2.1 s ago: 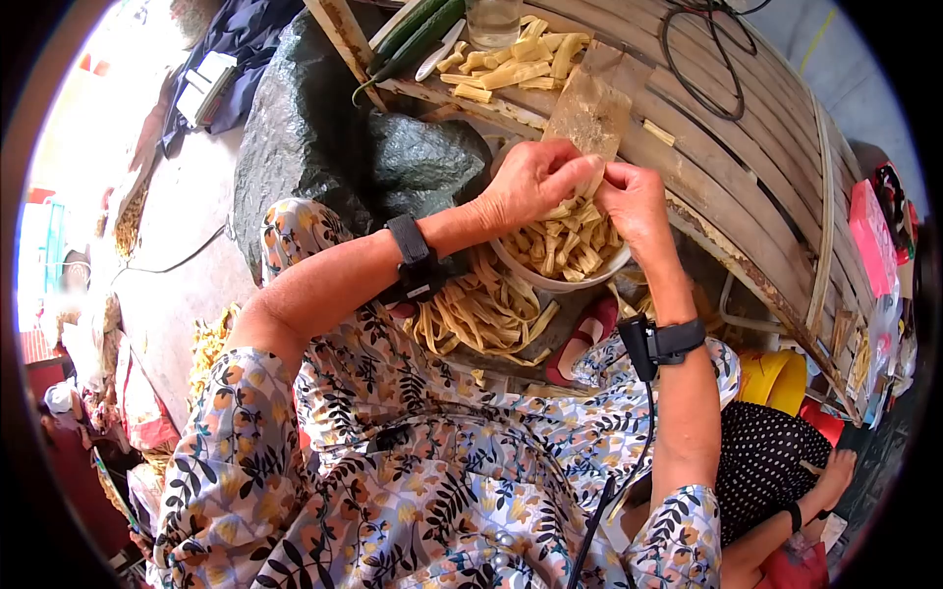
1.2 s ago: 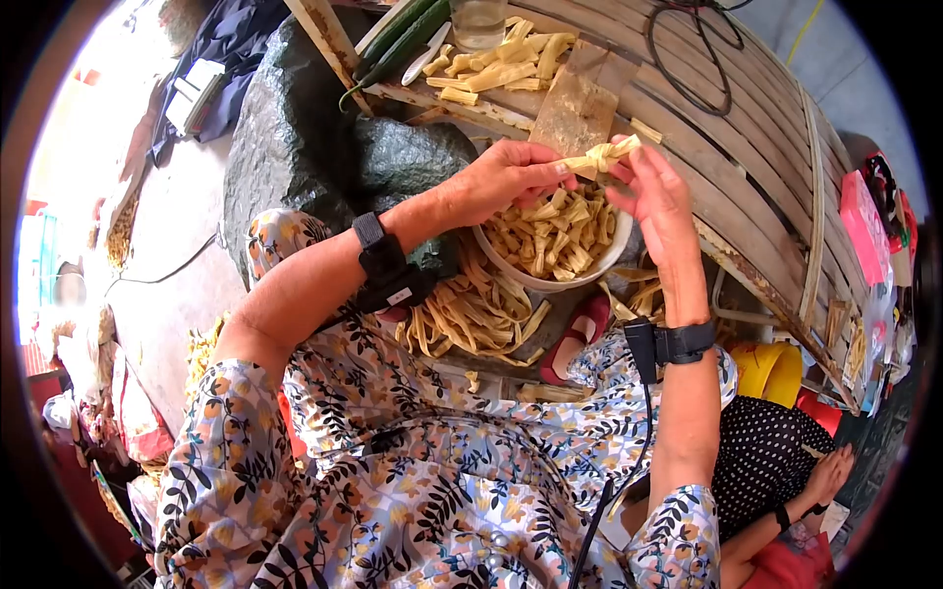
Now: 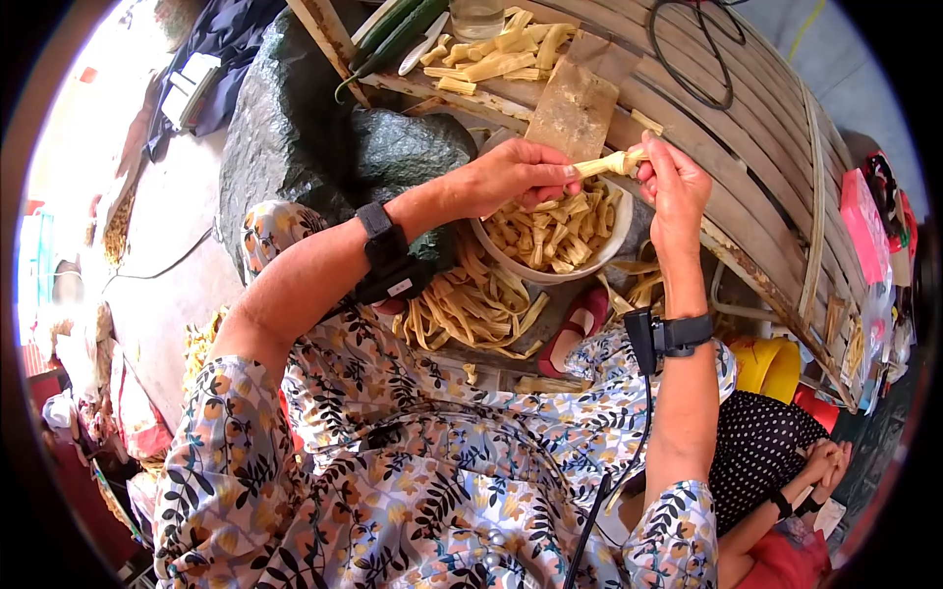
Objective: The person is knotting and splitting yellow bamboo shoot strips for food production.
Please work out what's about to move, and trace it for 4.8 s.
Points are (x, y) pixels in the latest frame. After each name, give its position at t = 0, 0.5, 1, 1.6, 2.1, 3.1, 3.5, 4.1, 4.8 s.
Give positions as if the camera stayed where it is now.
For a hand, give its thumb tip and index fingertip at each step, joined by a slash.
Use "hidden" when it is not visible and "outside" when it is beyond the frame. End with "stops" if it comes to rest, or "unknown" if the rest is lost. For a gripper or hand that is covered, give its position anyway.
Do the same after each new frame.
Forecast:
short yellow bamboo shoot strip: (607, 163) (589, 170) (600, 154) (578, 155) (587, 158) (567, 170) (543, 210) (549, 213) (558, 177)
left hand: (573, 174)/(573, 196) (594, 171)/(598, 186) (601, 169)/(593, 186) (567, 165)/(571, 184) (554, 168)/(568, 188) (550, 165)/(563, 186) (535, 223)/(532, 227) (536, 185)/(559, 165) (546, 181)/(552, 165)
right hand: (648, 138)/(636, 147) (614, 138)/(599, 148) (615, 127)/(599, 139) (597, 144)/(593, 140) (630, 142)/(628, 143) (559, 181)/(551, 181) (546, 195)/(546, 201) (565, 188)/(543, 199) (574, 175)/(564, 161)

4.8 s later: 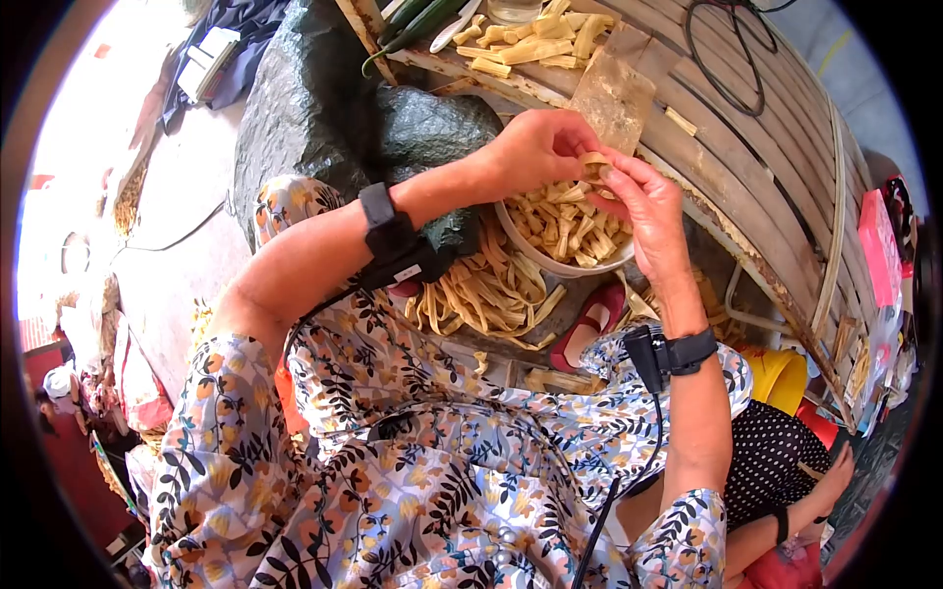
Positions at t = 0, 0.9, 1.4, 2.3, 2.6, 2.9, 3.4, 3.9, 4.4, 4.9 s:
short yellow bamboo shoot strip: (595, 168) (598, 177) (596, 167) (567, 134) (573, 147) (590, 137) (603, 130) (614, 120) (643, 113) (647, 103)
left hand: (582, 171)/(589, 156) (571, 201)/(580, 188) (586, 141)/(564, 161) (590, 156)/(590, 160) (578, 140)/(575, 144) (585, 118)/(577, 126) (577, 106)/(582, 113) (590, 107)/(600, 112) (628, 104)/(626, 103) (630, 87)/(628, 86)
right hand: (612, 168)/(601, 152) (603, 166)/(586, 186) (624, 151)/(599, 173) (588, 174)/(576, 183) (590, 173)/(582, 190) (614, 165)/(599, 184) (629, 166)/(624, 142) (648, 136)/(635, 124) (658, 123)/(654, 112) (671, 110)/(665, 105)

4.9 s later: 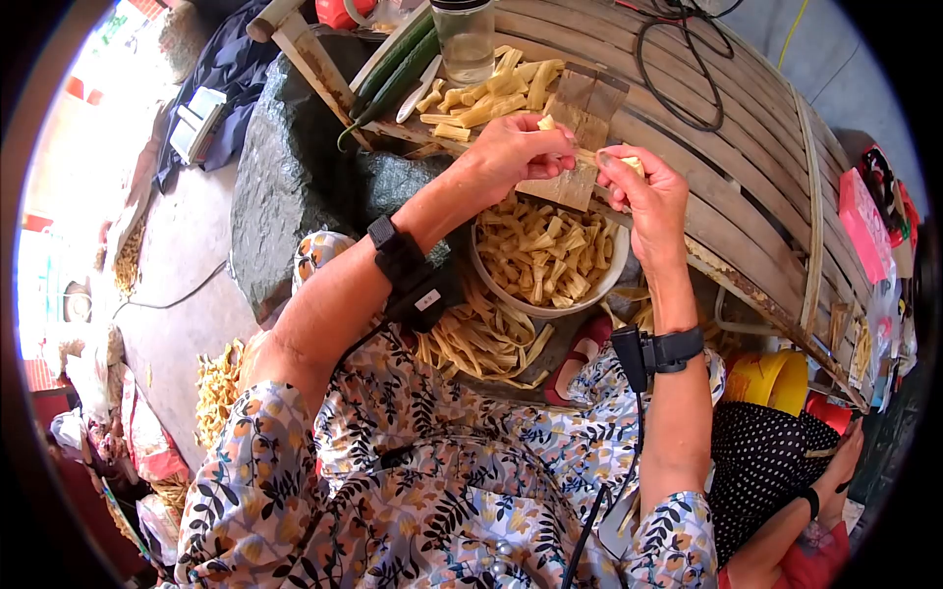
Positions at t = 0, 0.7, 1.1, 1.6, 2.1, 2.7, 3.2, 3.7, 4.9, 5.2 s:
short yellow bamboo shoot strip: (586, 156) (596, 106) (595, 103) (616, 133) (584, 229) hidden hidden hidden hidden hidden
long yellow bamboo shoot strip: hidden hidden hidden hidden hidden hidden hidden hidden (584, 291) (558, 299)
left hand: (570, 144)/(569, 143) (577, 97)/(577, 94) (576, 94)/(577, 91) (539, 75)/(543, 85) (460, 72)/(480, 85) (490, 135)/(487, 142) (491, 179)/(485, 183) (495, 187)/(491, 186) (515, 281)/(542, 215) (535, 315)/(526, 329)
right hand: (607, 159)/(603, 154) (621, 114)/(618, 105) (615, 110)/(614, 103) (633, 127)/(618, 125) (617, 210)/(582, 218) (504, 342)/(509, 342) (453, 343)/(468, 334) (466, 327)/(473, 327) (691, 314)/(685, 293) (626, 311)/(625, 299)

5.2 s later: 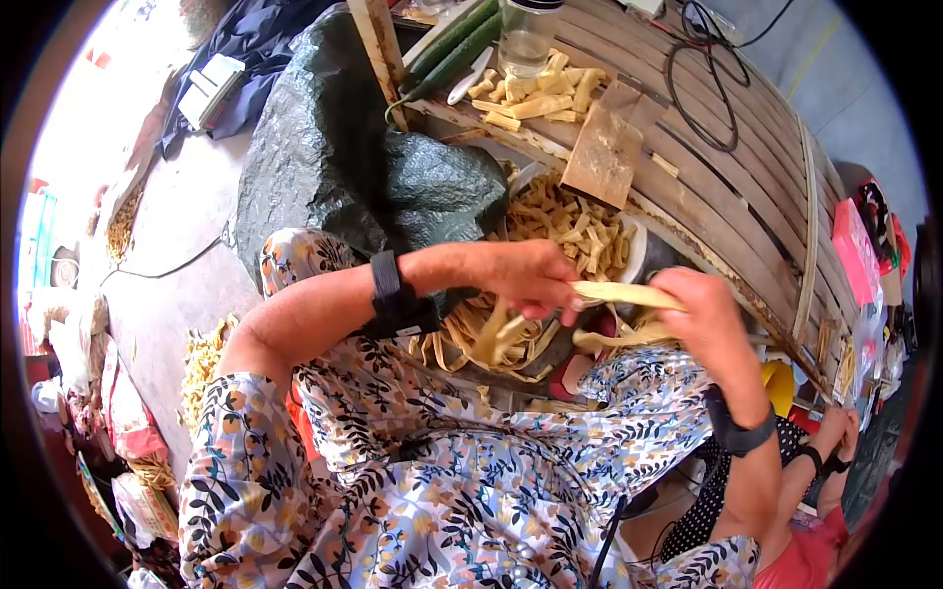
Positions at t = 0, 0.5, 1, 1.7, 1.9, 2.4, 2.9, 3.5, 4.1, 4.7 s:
long yellow bamboo shoot strip: (597, 292) (593, 279) (558, 231) (594, 241) (580, 267) (600, 240) (606, 206) (596, 224) stops
left hand: (574, 306)/(560, 320) (605, 312)/(619, 280) (562, 255)/(564, 244) (581, 243)/(572, 235) (574, 239)/(569, 239) (606, 240)/(614, 258) (605, 185)/(604, 193) (601, 206)/(603, 215) (602, 221)/(600, 244) (596, 221)/(593, 245)
right hand: (662, 309)/(662, 296) (605, 277)/(608, 271) (583, 240)/(578, 231) (614, 230)/(612, 235) (575, 290)/(570, 296) (603, 245)/(597, 219) (607, 211)/(613, 201) (618, 216)/(616, 211) (641, 203)/(632, 201) (631, 205)/(624, 196)

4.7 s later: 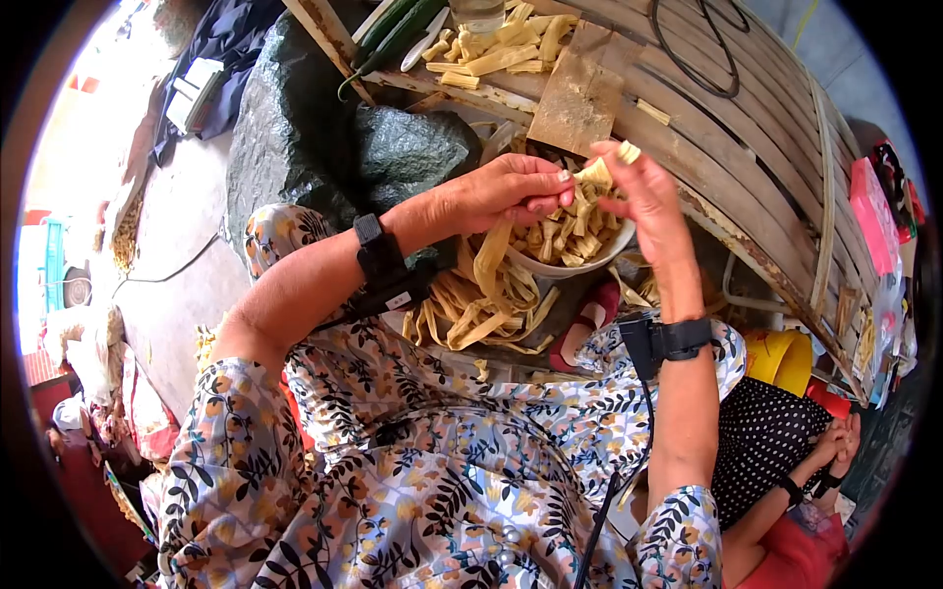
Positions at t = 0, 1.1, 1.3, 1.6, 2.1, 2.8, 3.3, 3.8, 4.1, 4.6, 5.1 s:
long yellow bamboo shoot strip: (575, 178) (577, 52) (578, 47) (488, 142) (570, 139) (571, 190) (573, 183) (581, 167) (576, 163) (582, 169) (572, 169)
left hand: (567, 177)/(565, 204) (564, 51)/(564, 64) (568, 45)/(564, 56) (551, 55)/(548, 65) (573, 163)/(564, 148) (559, 159)/(560, 171) (568, 173)/(590, 207) (580, 161)/(574, 159) (574, 155)/(561, 141) (567, 166)/(565, 198) (556, 162)/(551, 191)
right hand: (606, 156)/(600, 148) (643, 66)/(636, 69) (642, 58)/(635, 62) (635, 85)/(628, 92) (585, 142)/(588, 140) (571, 214)/(538, 207) (562, 187)/(557, 155) (574, 173)/(577, 172) (584, 168)/(584, 161) (610, 160)/(603, 161) (607, 155)/(594, 153)

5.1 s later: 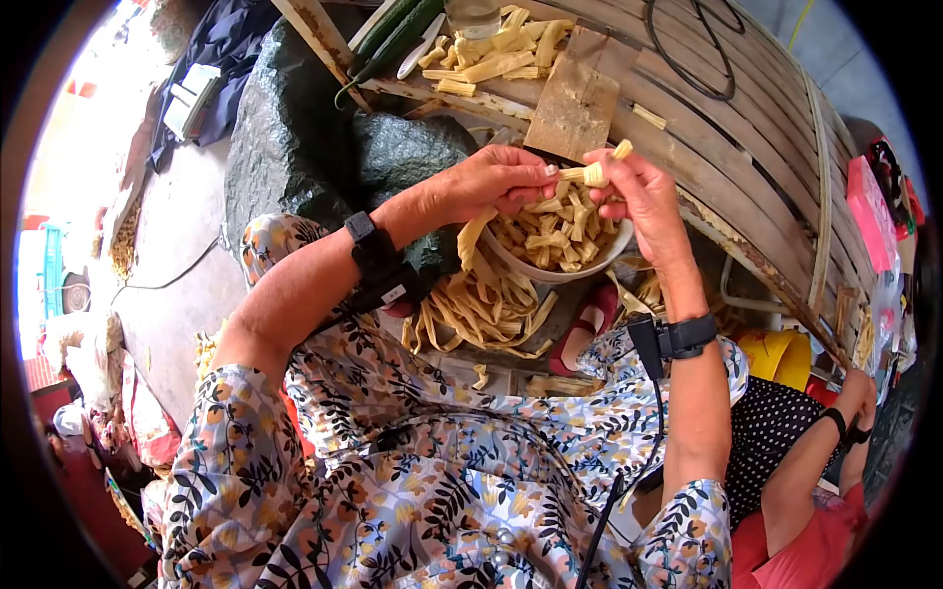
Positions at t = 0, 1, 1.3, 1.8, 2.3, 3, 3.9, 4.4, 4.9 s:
long yellow bamboo shoot strip: (569, 175) (565, 173) (565, 168) (567, 81) (567, 55) (471, 248) (566, 192) (571, 176) (567, 177)
left hand: (553, 168)/(548, 197) (579, 176)/(587, 198) (567, 169)/(567, 198) (555, 85)/(551, 101) (563, 56)/(555, 68) (560, 171)/(571, 161) (579, 185)/(595, 216) (567, 149)/(563, 148) (567, 155)/(567, 163)
right hand: (604, 160)/(590, 158) (618, 141)/(603, 141) (591, 161)/(583, 151) (634, 85)/(627, 85) (627, 64)/(622, 66) (614, 130)/(610, 133) (564, 183)/(558, 154) (567, 173)/(570, 176) (586, 173)/(582, 161)

